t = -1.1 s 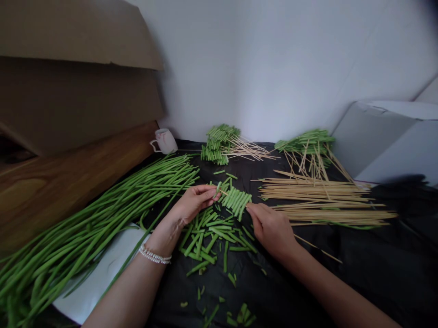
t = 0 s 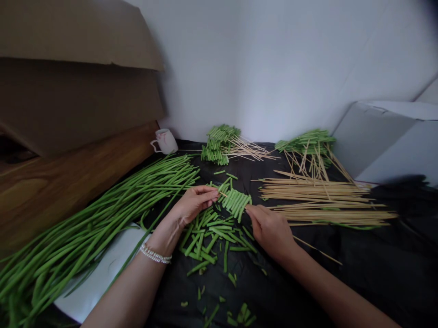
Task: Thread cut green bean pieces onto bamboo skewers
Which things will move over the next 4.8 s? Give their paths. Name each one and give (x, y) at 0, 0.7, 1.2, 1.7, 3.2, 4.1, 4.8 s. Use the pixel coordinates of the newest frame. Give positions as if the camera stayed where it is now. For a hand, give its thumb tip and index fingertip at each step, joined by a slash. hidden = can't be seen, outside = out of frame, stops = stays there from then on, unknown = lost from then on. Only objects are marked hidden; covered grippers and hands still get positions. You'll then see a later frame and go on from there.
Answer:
cut green bean piece: (219, 191) (224, 199) (224, 198) (226, 194) hidden hidden hidden
cut green bean piece: hidden hidden hidden (198, 192) (218, 190) stops
left hand: (220, 194)/(218, 192) (225, 200)/(221, 198) (225, 200)/(223, 198) (194, 197)/(196, 197) (220, 192)/(219, 188) (219, 194)/(217, 188) (221, 195)/(220, 193)

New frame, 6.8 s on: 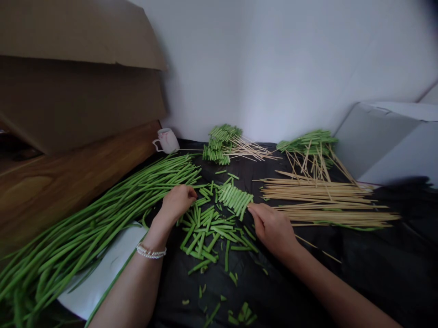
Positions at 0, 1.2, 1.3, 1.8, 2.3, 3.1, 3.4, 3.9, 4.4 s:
bamboo skewer full of green bean pieces: (237, 200) (238, 200) (237, 200) (237, 201) (238, 202) (237, 202) (237, 200) (209, 175) (283, 105)
cut green bean piece: (199, 200) (221, 188) (221, 188) (221, 188) (220, 190) (223, 195) (225, 190) (195, 167) hidden
left hand: (194, 199)/(196, 199) (221, 192)/(220, 189) (221, 192)/(220, 188) (222, 194)/(219, 189) (221, 191)/(221, 188) (225, 195)/(222, 195) (228, 197)/(224, 194) (200, 174)/(195, 174) (205, 176)/(207, 172)
right hand: (254, 211)/(246, 210) (253, 212)/(246, 211) (253, 212)/(246, 211) (253, 213)/(246, 213) (252, 213)/(245, 213) (253, 214)/(245, 215) (254, 212)/(244, 210) (272, 198)/(263, 193) (300, 175)/(294, 174)

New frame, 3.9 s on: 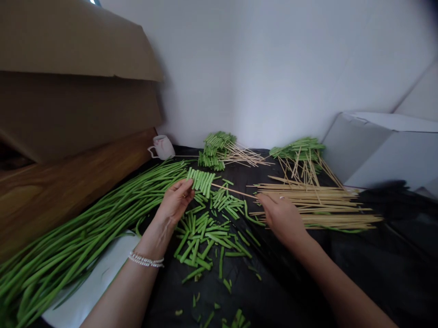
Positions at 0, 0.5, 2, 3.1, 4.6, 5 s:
bamboo skewer full of green bean pieces: (203, 182) (272, 116) (317, 144) stops
thin bamboo skewer: hidden hidden (285, 211) (243, 202) (250, 204) (246, 199)
left hand: (195, 181)/(190, 181) (200, 183)/(202, 179) (210, 192)/(212, 188) (220, 201)/(220, 203) (199, 202)/(206, 194) (203, 201)/(208, 199)
right hand: (265, 203)/(257, 198) (290, 181)/(285, 180) (275, 206)/(272, 209) (258, 208)/(249, 202) (261, 204)/(253, 197) (260, 210)/(245, 198)

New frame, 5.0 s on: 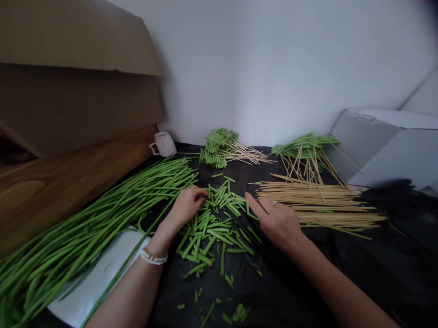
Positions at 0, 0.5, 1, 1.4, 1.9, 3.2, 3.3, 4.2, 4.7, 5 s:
thin bamboo skewer: (248, 196) (242, 197) (240, 202) (240, 202) (238, 205) (246, 194) (246, 194) (244, 196) (240, 199) (240, 200)
cut green bean piece: (207, 195) (218, 193) (227, 196) (227, 196) (230, 198) (243, 192) (243, 192) (241, 193) (237, 197) (237, 198)
cut green bean piece: hidden hidden hidden hidden hidden (224, 196) (226, 198) (223, 193) (218, 188) (219, 188)
left hand: (204, 198)/(209, 196) (219, 197)/(218, 196) (227, 200)/(226, 197) (228, 201)/(226, 198) (229, 204)/(227, 202) (225, 196)/(226, 198) (226, 201)/(228, 200) (225, 199)/(224, 194) (220, 194)/(218, 189) (220, 193)/(219, 190)
right hand: (262, 207)/(247, 195) (257, 210)/(245, 201) (256, 212)/(244, 201) (255, 212)/(244, 202) (255, 215)/(243, 204) (259, 207)/(252, 198) (262, 206)/(255, 197) (259, 208)/(252, 198) (257, 211)/(247, 202) (257, 212)/(247, 202)

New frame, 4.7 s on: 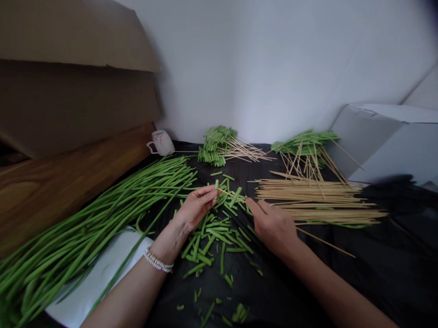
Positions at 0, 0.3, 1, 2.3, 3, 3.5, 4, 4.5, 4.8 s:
cut green bean piece: (236, 196) (236, 197) (236, 197) (235, 200) (245, 198) (245, 199) (242, 202) stops
cut green bean piece: (217, 187) (218, 187) (217, 187) (231, 199) (241, 197) (241, 197) (238, 200) stops
cut green bean piece: hidden hidden hidden hidden (215, 222) (216, 207) (217, 187) stops
left hand: (219, 192)/(217, 188) (219, 192)/(217, 188) (217, 191)/(216, 188) (232, 203)/(229, 204) (216, 227)/(215, 223) (218, 208)/(218, 208) (217, 193)/(215, 188) stops

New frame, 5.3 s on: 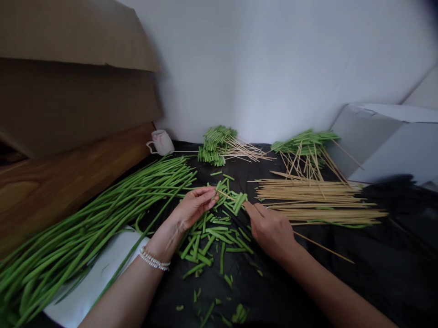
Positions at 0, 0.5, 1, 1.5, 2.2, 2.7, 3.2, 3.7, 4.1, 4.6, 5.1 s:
cut green bean piece: (218, 189) (220, 191) (222, 193) (231, 200) (239, 195) (238, 195) (235, 198) (234, 201) stops
cut green bean piece: hidden hidden hidden hidden (222, 222) (216, 193) (215, 187) (217, 188) (216, 187) (217, 188) (220, 193)
left hand: (217, 193)/(216, 189) (220, 195)/(219, 194) (222, 197)/(221, 196) (232, 205)/(230, 204) (222, 225)/(221, 223) (217, 196)/(216, 193) (215, 191)/(215, 188) (216, 193)/(216, 190) (214, 191)/(215, 187) (216, 193)/(217, 190) (221, 196)/(220, 194)

